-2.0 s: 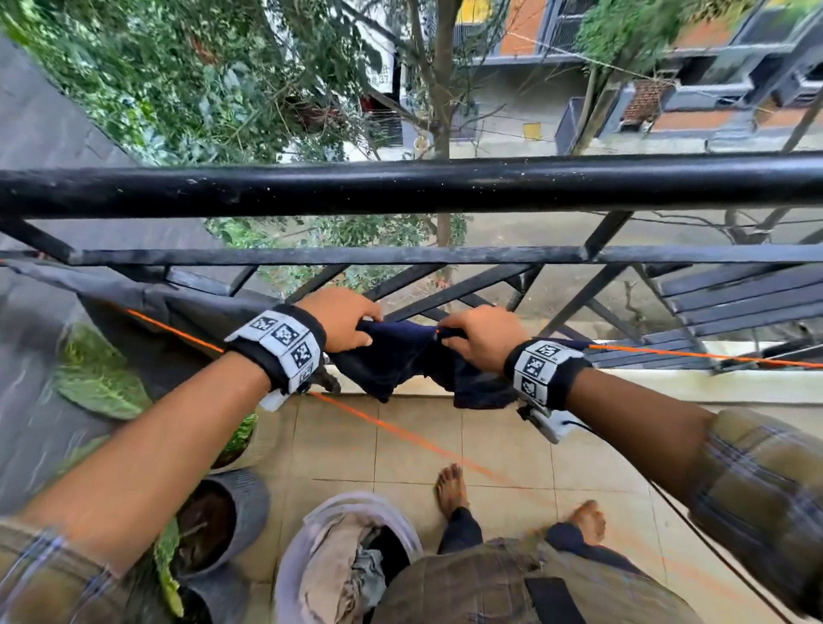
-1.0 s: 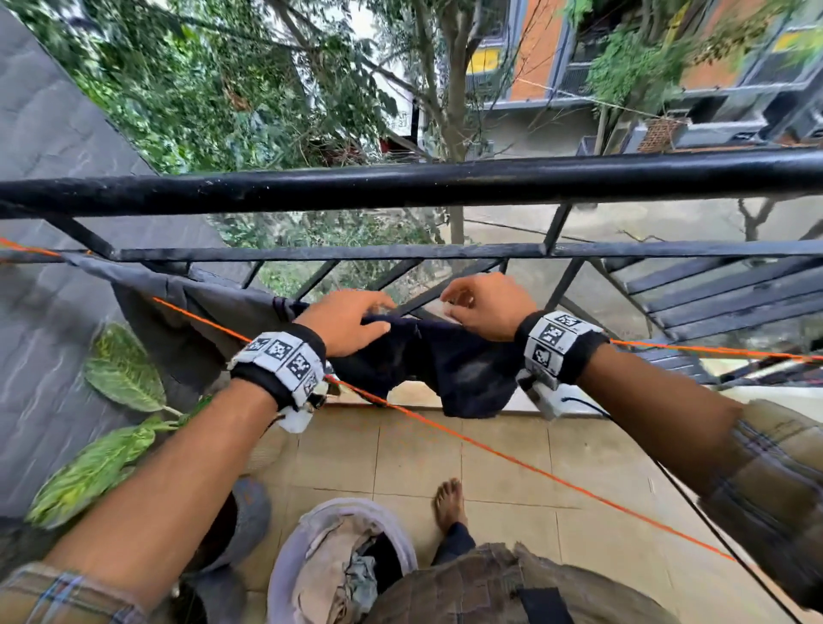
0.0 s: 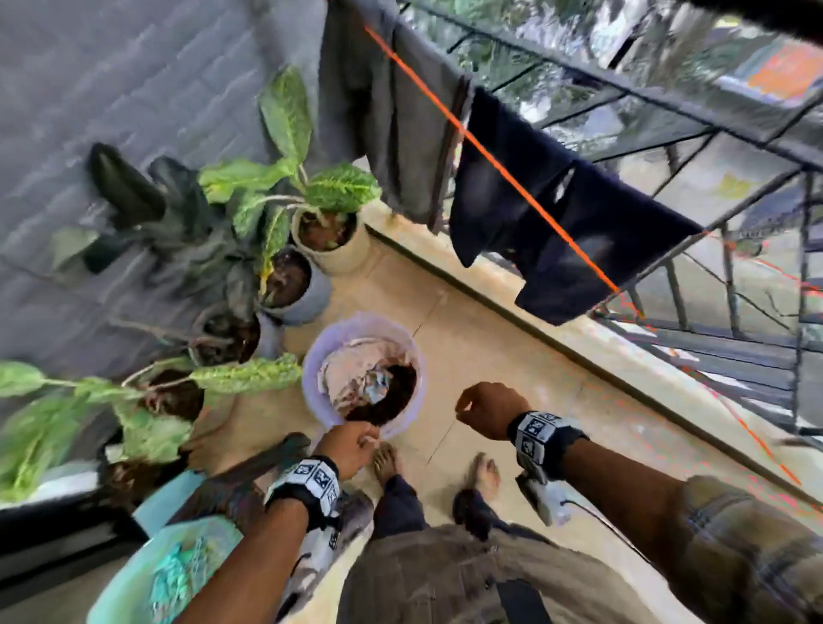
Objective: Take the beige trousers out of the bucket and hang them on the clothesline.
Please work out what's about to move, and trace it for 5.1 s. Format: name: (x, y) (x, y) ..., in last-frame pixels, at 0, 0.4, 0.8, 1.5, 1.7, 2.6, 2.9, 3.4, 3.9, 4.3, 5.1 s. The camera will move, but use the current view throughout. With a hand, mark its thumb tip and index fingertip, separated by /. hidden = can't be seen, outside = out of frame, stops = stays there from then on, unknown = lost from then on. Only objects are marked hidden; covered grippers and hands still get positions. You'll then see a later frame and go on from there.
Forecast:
beige trousers: (350, 369) (350, 369) (350, 369) (349, 374) (350, 370) (325, 373) (334, 380) (312, 377) (259, 366) (236, 360) (254, 332)
left hand: (375, 448)/(388, 446) (309, 462)/(318, 458) (297, 428)/(305, 423) (313, 409)/(313, 399) (314, 408)/(313, 399) (319, 412)/(329, 378) (312, 406)/(319, 401) (268, 339)/(263, 354) (156, 306)/(159, 333) (122, 327)/(127, 349) (198, 295)/(195, 305)
right hand: (457, 415)/(457, 413) (393, 416)/(393, 419) (357, 382)/(363, 385) (356, 370)/(358, 361) (358, 369)/(360, 366) (320, 397)/(314, 395) (333, 402)/(327, 402) (313, 381)/(310, 363) (254, 330)/(219, 320) (231, 303)/(255, 311) (223, 310)/(248, 299)

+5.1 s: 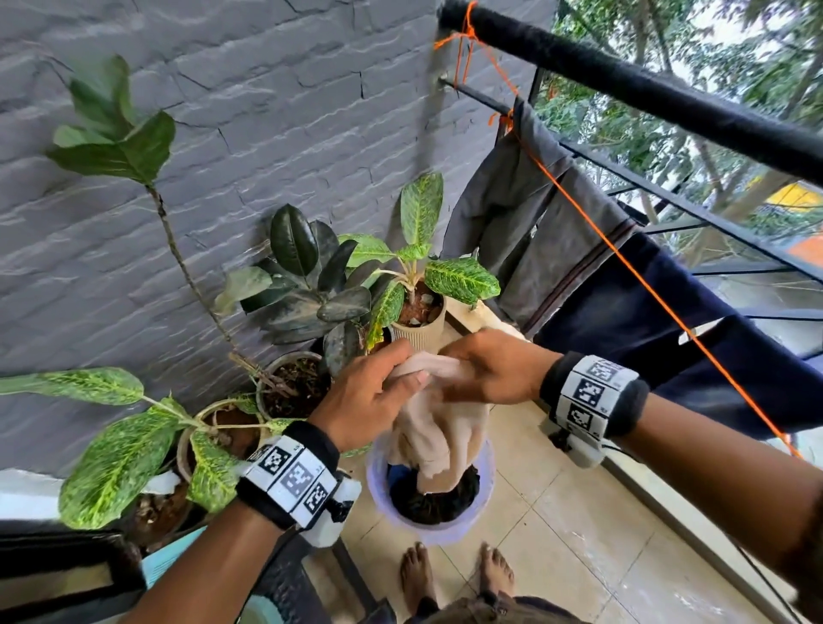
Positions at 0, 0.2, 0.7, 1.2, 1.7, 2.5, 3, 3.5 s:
beige trousers: (437, 418) (430, 427) (410, 426) (432, 402) (441, 421) (444, 460) (455, 488) (516, 534)
left hand: (424, 377)/(411, 384) (437, 372)/(419, 379) (391, 398)/(382, 397) (404, 423)/(394, 377) (369, 446)/(371, 420) (383, 502)/(375, 452) (393, 500)/(380, 477) (422, 510)/(417, 511)
right hand: (433, 395)/(448, 387) (451, 427)/(456, 409) (461, 379)/(450, 369) (494, 346)/(489, 335) (487, 383)/(500, 377) (508, 482)/(508, 462) (537, 517)/(534, 486) (595, 576)/(605, 550)

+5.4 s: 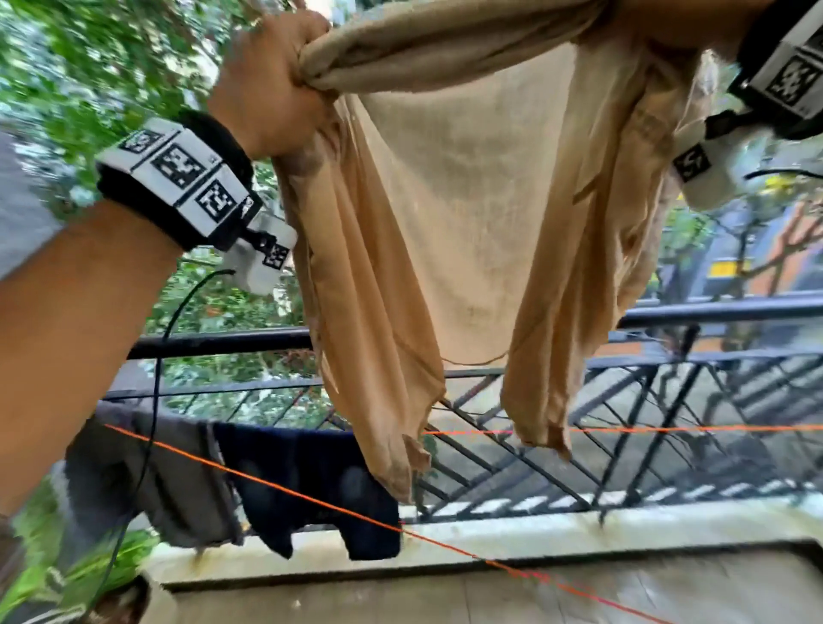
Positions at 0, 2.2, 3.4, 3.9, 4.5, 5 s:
beige trousers: hidden (620, 409) (591, 452) (586, 459) (604, 481) (662, 447)

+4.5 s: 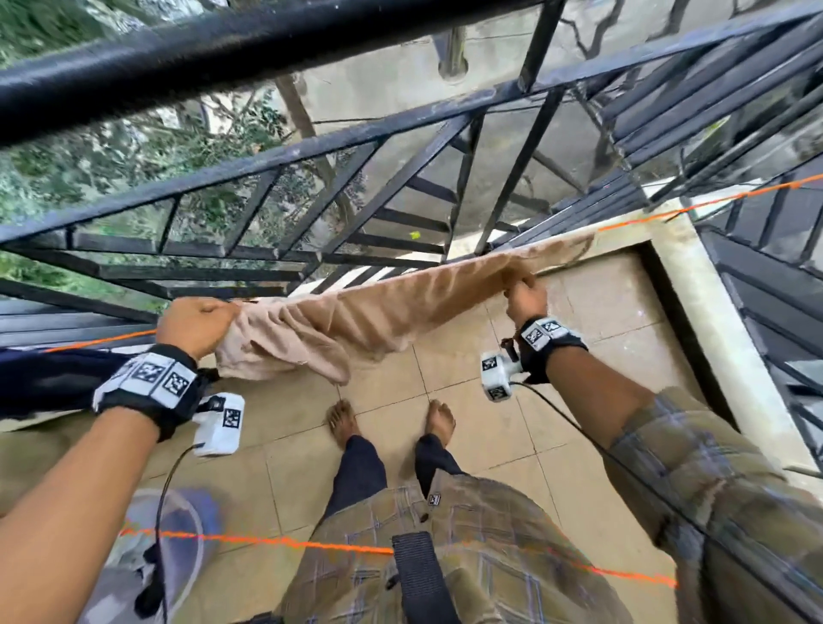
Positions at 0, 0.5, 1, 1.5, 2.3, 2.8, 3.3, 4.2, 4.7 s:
beige trousers: (386, 315) (435, 294) (430, 278) (422, 286) (487, 273) (456, 281) (436, 287) (422, 300) (409, 302)
left hand: (241, 302)/(233, 318) (198, 302)/(201, 317) (192, 303)/(196, 323) (185, 302)/(188, 324) (339, 279)/(331, 278) (279, 302)/(284, 299) (244, 307)/(242, 313) (214, 337)/(219, 327) (190, 331)/(192, 321)
right hand: (508, 273)/(504, 276) (700, 109)/(689, 162) (705, 97)/(706, 138) (649, 69)/(660, 128) (701, 107)/(719, 123) (642, 222)/(650, 224) (609, 231)/(596, 244) (655, 210)/(667, 212) (616, 222)/(624, 230)

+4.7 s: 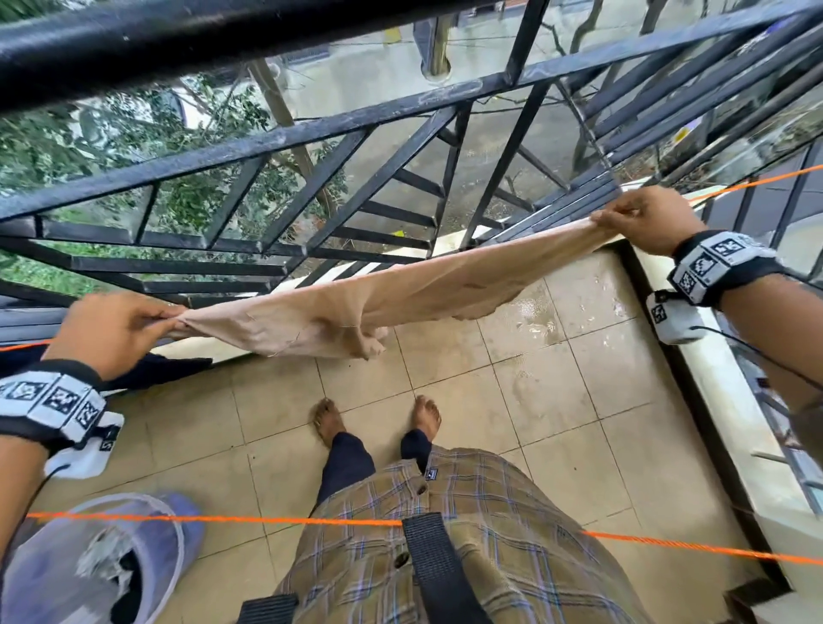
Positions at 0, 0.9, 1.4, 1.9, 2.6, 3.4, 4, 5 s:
beige trousers: (399, 293) (404, 285) (397, 292) (384, 296) (397, 289) (360, 303) (379, 302) (353, 276)
left hand: (172, 323)/(174, 313) (206, 316)/(207, 299) (146, 325)/(151, 320) (115, 324)/(123, 319) (194, 341)/(196, 298) (48, 346)/(89, 328) (49, 347)/(63, 334) (89, 321)/(96, 298)
right hand: (599, 214)/(607, 222) (600, 228)/(595, 211) (642, 219)/(619, 215) (643, 222)/(630, 220) (600, 225)/(591, 217) (493, 246)/(499, 241) (529, 244)/(527, 237) (438, 221)/(446, 225)

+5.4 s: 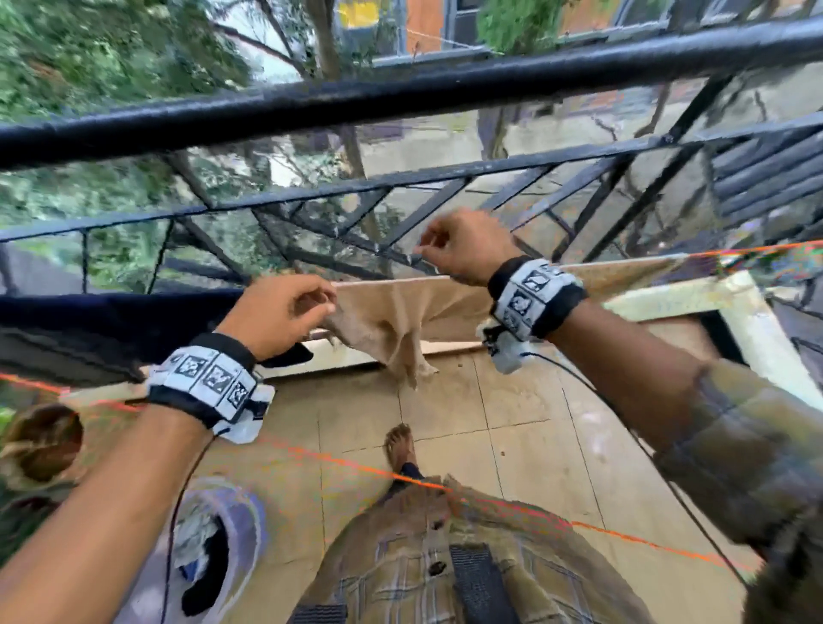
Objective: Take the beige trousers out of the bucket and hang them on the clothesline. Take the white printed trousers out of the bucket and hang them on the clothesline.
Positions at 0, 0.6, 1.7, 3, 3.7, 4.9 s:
white printed trousers: (195, 534) (195, 534) (195, 534) (174, 556) outside outside
left hand: (330, 309)/(336, 302) (283, 613)/(283, 610) outside outside outside outside
right hand: (420, 252)/(424, 253) (285, 541)/(289, 534) outside/(159, 616) (176, 560)/(188, 548) outside outside

